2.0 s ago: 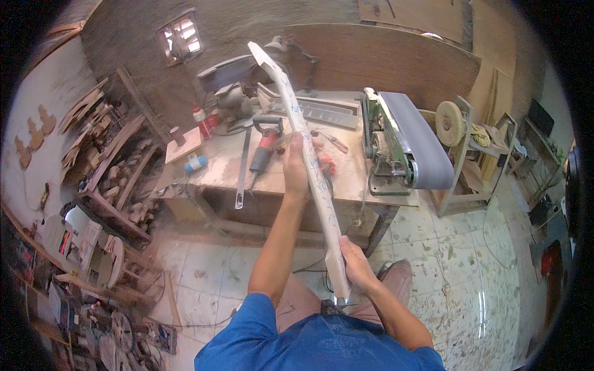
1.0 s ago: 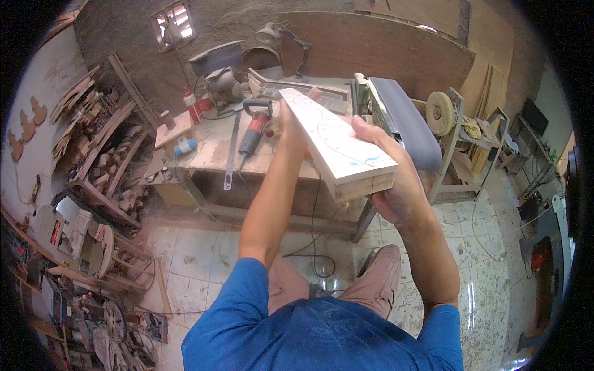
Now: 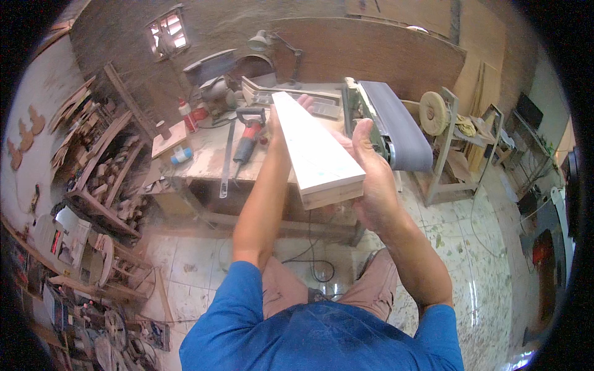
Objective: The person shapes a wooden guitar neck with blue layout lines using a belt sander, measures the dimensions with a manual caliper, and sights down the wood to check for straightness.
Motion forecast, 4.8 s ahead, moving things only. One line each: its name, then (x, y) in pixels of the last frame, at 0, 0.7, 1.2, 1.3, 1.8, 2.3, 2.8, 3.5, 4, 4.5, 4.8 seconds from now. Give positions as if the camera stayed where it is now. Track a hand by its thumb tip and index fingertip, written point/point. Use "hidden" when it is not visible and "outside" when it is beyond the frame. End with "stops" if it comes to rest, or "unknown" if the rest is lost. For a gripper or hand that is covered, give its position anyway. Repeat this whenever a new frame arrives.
wooden guitar neck with blue vine pattern: (306, 137) (300, 137) (299, 138) (298, 138) (302, 133) (306, 129) (304, 132) (295, 137) (297, 138) (276, 129) (347, 99)
left hand: (272, 102)/(296, 97) (274, 103)/(291, 93) (272, 101)/(294, 93) (272, 101)/(295, 92) (268, 101)/(292, 92) (270, 102)/(299, 94) (271, 101)/(293, 92) (272, 103)/(292, 95) (272, 103)/(295, 94) (274, 99)/(294, 105) (322, 114)/(334, 123)
right hand: (368, 114)/(313, 127) (376, 113)/(311, 130) (377, 110)/(312, 127) (376, 110)/(310, 127) (377, 107)/(306, 126) (383, 105)/(307, 126) (381, 109)/(308, 123) (376, 112)/(305, 129) (378, 114)/(310, 129) (339, 231)/(330, 197) (454, 123)/(474, 57)

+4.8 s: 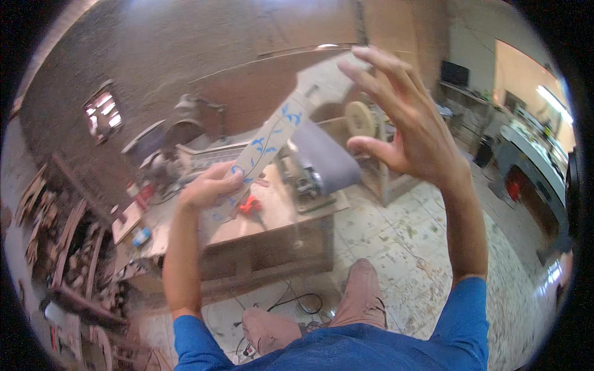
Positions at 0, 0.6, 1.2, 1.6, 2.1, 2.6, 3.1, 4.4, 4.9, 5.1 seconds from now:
wooden guitar neck with blue vine pattern: (260, 151) (370, 169) (366, 182) (348, 163) (316, 144) (310, 142) (349, 153) (303, 142) (343, 149) (366, 162)
left hand: (241, 173)/(257, 175) (290, 115)/(288, 105) (302, 121)/(302, 116) (290, 123)/(293, 113) (256, 125)/(265, 119) (248, 124)/(257, 118) (289, 125)/(301, 117) (241, 124)/(251, 120) (283, 125)/(295, 119) (299, 129)/(312, 125)
right hand: (351, 138)/(348, 70) (458, 253)/(471, 238) (448, 266)/(456, 237) (419, 225)/(415, 196) (377, 172)/(366, 151) (370, 164)/(357, 145) (434, 210)/(425, 181) (364, 161)/(352, 142) (433, 195)/(422, 169) (458, 217)/(450, 192)

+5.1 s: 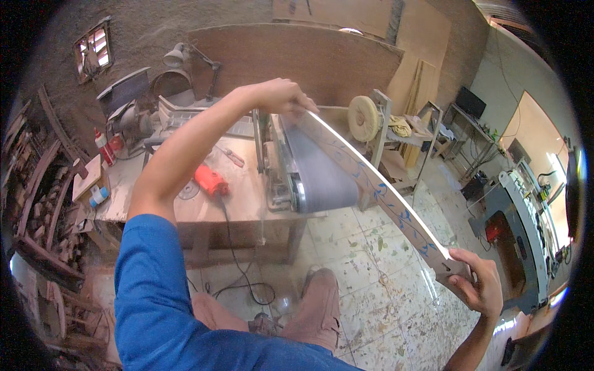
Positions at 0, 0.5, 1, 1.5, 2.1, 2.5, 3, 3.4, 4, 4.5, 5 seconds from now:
wooden guitar neck with blue vine pattern: (369, 182) (374, 239) (338, 278) (210, 243) (184, 198) (188, 189) (184, 184) (170, 204) (196, 236) (250, 262) (324, 298)
left hand: (298, 112)/(316, 111) (320, 129)/(331, 130) (207, 104)/(232, 118) (154, 176)/(168, 161) (156, 144)/(169, 134) (160, 139)/(173, 130) (160, 135)/(171, 126) (146, 132)/(162, 122) (144, 183)/(156, 183) (250, 268)/(239, 265) (351, 308)/(342, 296)
right hand: (450, 281)/(454, 252) (428, 367)/(436, 341) outside/(423, 363) (296, 344)/(283, 307) (207, 367)/(202, 286) (210, 365)/(205, 277) outside/(197, 278) outside/(192, 300) (269, 309)/(268, 294) (329, 295)/(331, 294) (330, 297)/(333, 286)

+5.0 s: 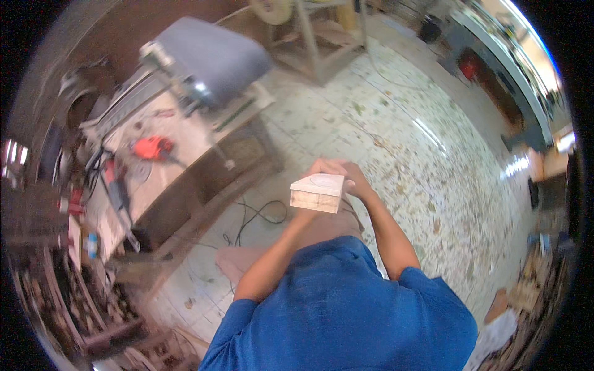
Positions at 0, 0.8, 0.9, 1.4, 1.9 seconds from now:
wooden guitar neck with blue vine pattern: (321, 185) (419, 175) (431, 173) (482, 155) (518, 124)
left hand: (351, 184)/(333, 175) (447, 167)/(442, 153) (458, 167)/(453, 152) (507, 155)/(505, 141) (533, 112)/(535, 104)
right hand: (329, 181)/(327, 169) (400, 163)/(397, 161) (411, 164)/(409, 162) (463, 155)/(464, 155) (502, 145)/(506, 146)

